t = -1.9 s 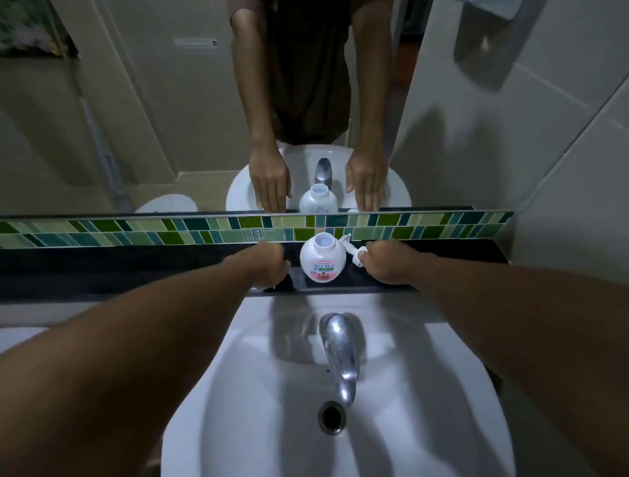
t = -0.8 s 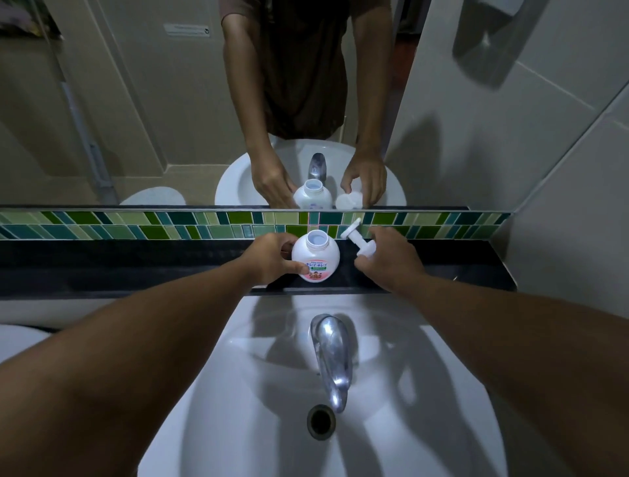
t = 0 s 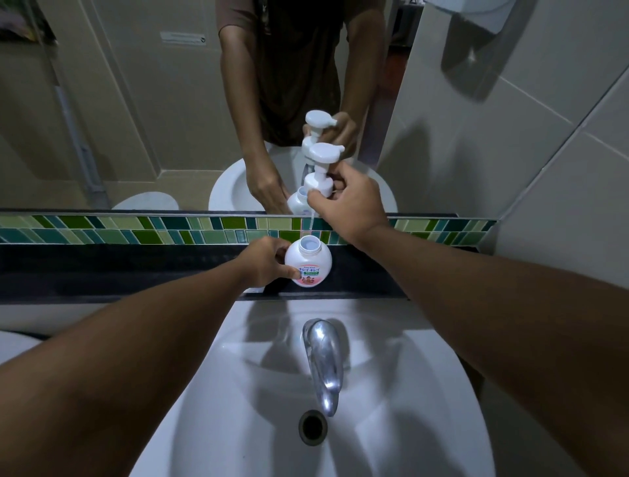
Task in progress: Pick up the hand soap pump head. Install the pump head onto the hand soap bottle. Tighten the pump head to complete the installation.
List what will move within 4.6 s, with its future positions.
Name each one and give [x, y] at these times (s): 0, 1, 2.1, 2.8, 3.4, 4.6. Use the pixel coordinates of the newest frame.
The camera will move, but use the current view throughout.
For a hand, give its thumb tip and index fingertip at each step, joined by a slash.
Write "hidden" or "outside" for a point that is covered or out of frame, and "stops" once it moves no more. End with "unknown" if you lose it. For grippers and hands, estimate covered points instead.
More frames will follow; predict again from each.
white soap pump head: [320, 171] [312, 226] [311, 235] stops
right hand: [312, 191]/[319, 177] [305, 246]/[315, 231] [296, 258]/[316, 229] [296, 260]/[324, 232] [306, 260]/[311, 237] [307, 265]/[316, 221]

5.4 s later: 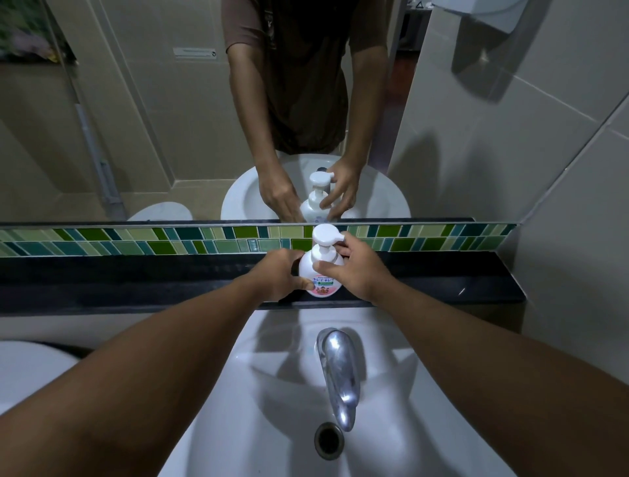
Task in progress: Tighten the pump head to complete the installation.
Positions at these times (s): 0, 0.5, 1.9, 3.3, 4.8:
right hand: [313, 268]/[325, 249] [315, 268]/[318, 245] [318, 260]/[325, 243] [312, 236]/[320, 215] [311, 238]/[324, 209]

